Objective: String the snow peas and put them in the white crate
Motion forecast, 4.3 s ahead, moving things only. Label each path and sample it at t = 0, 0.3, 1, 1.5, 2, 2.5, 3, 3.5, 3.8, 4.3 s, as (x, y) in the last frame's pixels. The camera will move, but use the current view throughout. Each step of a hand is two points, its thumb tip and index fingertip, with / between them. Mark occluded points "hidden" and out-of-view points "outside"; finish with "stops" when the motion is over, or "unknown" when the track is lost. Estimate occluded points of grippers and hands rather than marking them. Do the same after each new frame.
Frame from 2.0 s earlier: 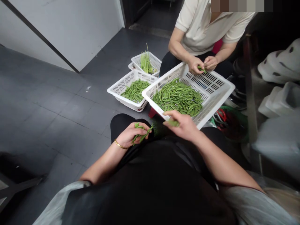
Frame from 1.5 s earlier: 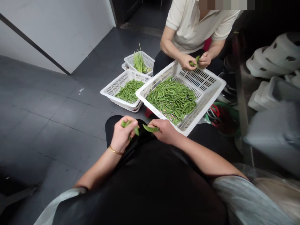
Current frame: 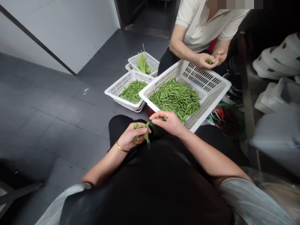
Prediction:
handful of green snow peas: (141, 133) (142, 134) (135, 126) (138, 130) (122, 126) (145, 131) (143, 135) (129, 125) (132, 129) (130, 127)
green snow pea pod: (147, 134) (148, 135) (144, 124) (143, 132) hidden hidden hidden hidden hidden hidden
green snow pea pod: hidden hidden hidden hidden hidden (156, 121) (153, 136) (140, 120) (145, 122) (136, 124)
left hand: (148, 129)/(150, 132) (149, 129)/(150, 133) (141, 126)/(141, 122) (145, 126)/(142, 126) (127, 122)/(128, 116) (157, 128)/(151, 128) (154, 129)/(150, 132) (137, 118)/(132, 122) (141, 124)/(139, 125) (137, 122)/(137, 123)
right hand: (152, 121)/(151, 120) (152, 125)/(153, 128) (151, 127)/(152, 130) (152, 127)/(150, 131) (157, 115)/(156, 111) (165, 105)/(158, 104) (155, 121)/(156, 125) (162, 118)/(161, 114) (153, 121)/(153, 126) (157, 123)/(156, 127)

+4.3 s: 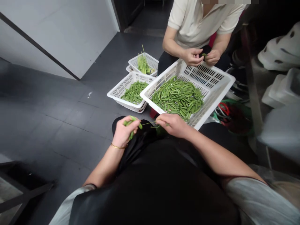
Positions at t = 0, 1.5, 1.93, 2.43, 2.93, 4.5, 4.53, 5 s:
handful of green snow peas: (132, 126) (142, 135) (142, 137) (129, 116) hidden hidden hidden hidden
handful of green snow peas: hidden hidden hidden hidden hidden (185, 103) (185, 103) (178, 92)
left hand: (139, 122)/(138, 122) (150, 132)/(148, 134) (149, 134)/(146, 137) (134, 109)/(131, 112) (123, 72)/(122, 74) (150, 113)/(151, 114) (151, 113)/(152, 113) (179, 89)/(181, 91)
right hand: (159, 122)/(158, 127) (158, 133)/(161, 139) (154, 132)/(156, 131) (158, 125)/(157, 130) (179, 113)/(179, 103) (179, 94)/(179, 94) (180, 93)/(179, 93) (180, 85)/(179, 81)

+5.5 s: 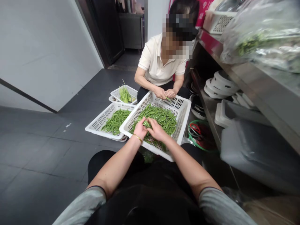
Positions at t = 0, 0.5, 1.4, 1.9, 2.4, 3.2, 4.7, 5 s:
handful of green snow peas: (146, 124) (141, 123) (139, 125) (140, 141) (126, 160) (131, 173) (99, 160) (129, 165)
left hand: (147, 116)/(147, 119) (147, 118)/(145, 119) (144, 122)/(145, 121) (138, 144)/(138, 137) (127, 163)/(128, 156) (129, 175)/(130, 169) (107, 161)/(108, 152) (129, 166)/(131, 162)
right hand: (149, 127)/(148, 118) (154, 123)/(154, 118) (153, 128)/(154, 128) (139, 140)/(141, 143) (135, 158)/(139, 159) (134, 183)/(134, 186) (135, 161)/(132, 156) (130, 170)/(129, 167)

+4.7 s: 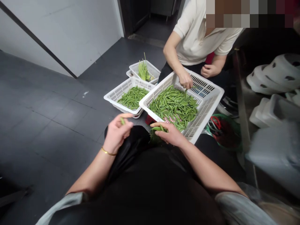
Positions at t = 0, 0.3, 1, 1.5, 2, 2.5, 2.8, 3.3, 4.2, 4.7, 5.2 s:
handful of green snow peas: (123, 121) (150, 134) (149, 137) (136, 126) (147, 133) (126, 131) (147, 130) (143, 138) (133, 129) (143, 141) (117, 127)
left hand: (131, 124)/(132, 117) (151, 134)/(153, 131) (150, 137)/(152, 137) (142, 126)/(141, 125) (151, 137)/(149, 136) (128, 124)/(129, 124) (154, 131)/(151, 133) (145, 132)/(145, 135) (136, 126)/(135, 127) (149, 148)/(146, 149) (123, 124)/(124, 126)
right hand: (155, 133)/(151, 127) (151, 138)/(149, 136) (151, 129)/(151, 131) (165, 124)/(163, 124) (149, 131)/(150, 136) (155, 132)/(155, 123) (151, 135)/(149, 127) (155, 129)/(155, 129) (160, 130)/(159, 126) (152, 135)/(152, 138) (158, 133)/(156, 126)

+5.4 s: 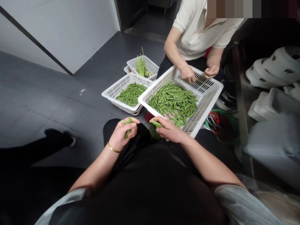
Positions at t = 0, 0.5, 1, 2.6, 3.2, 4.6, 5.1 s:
handful of green snow peas: (127, 127) (140, 128) (142, 132) (144, 144) (132, 127) (150, 130) (144, 135)
left hand: (137, 126)/(140, 122) (146, 128)/(148, 125) (148, 131)/(150, 134) (148, 138)/(150, 141) (141, 128)/(139, 128) (159, 132)/(151, 134) (150, 132)/(149, 137)
right hand: (156, 131)/(150, 124) (148, 134)/(143, 129) (149, 128)/(151, 130) (154, 138)/(155, 139) (148, 130)/(148, 131) (159, 110)/(158, 114) (151, 129)/(151, 129)

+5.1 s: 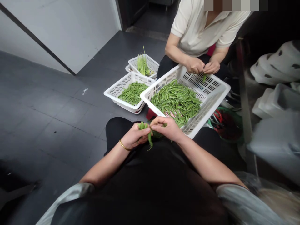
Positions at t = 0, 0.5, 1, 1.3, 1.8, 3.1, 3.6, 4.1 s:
handful of green snow peas: (145, 131) (145, 130) (134, 125) (145, 132) (123, 127) (147, 131) (140, 126) (136, 123)
left hand: (151, 129)/(150, 134) (150, 125)/(148, 130) (144, 124)/(142, 126) (153, 135)/(149, 138) (124, 121)/(128, 124) (153, 131)/(148, 136) (149, 126)/(144, 129) (144, 120)/(142, 125)
right hand: (152, 126)/(152, 126) (156, 124)/(156, 128) (150, 130)/(151, 133) (151, 127)/(151, 132) (159, 119)/(157, 112) (155, 123)/(156, 126) (153, 120)/(155, 120) (153, 127)/(153, 125)

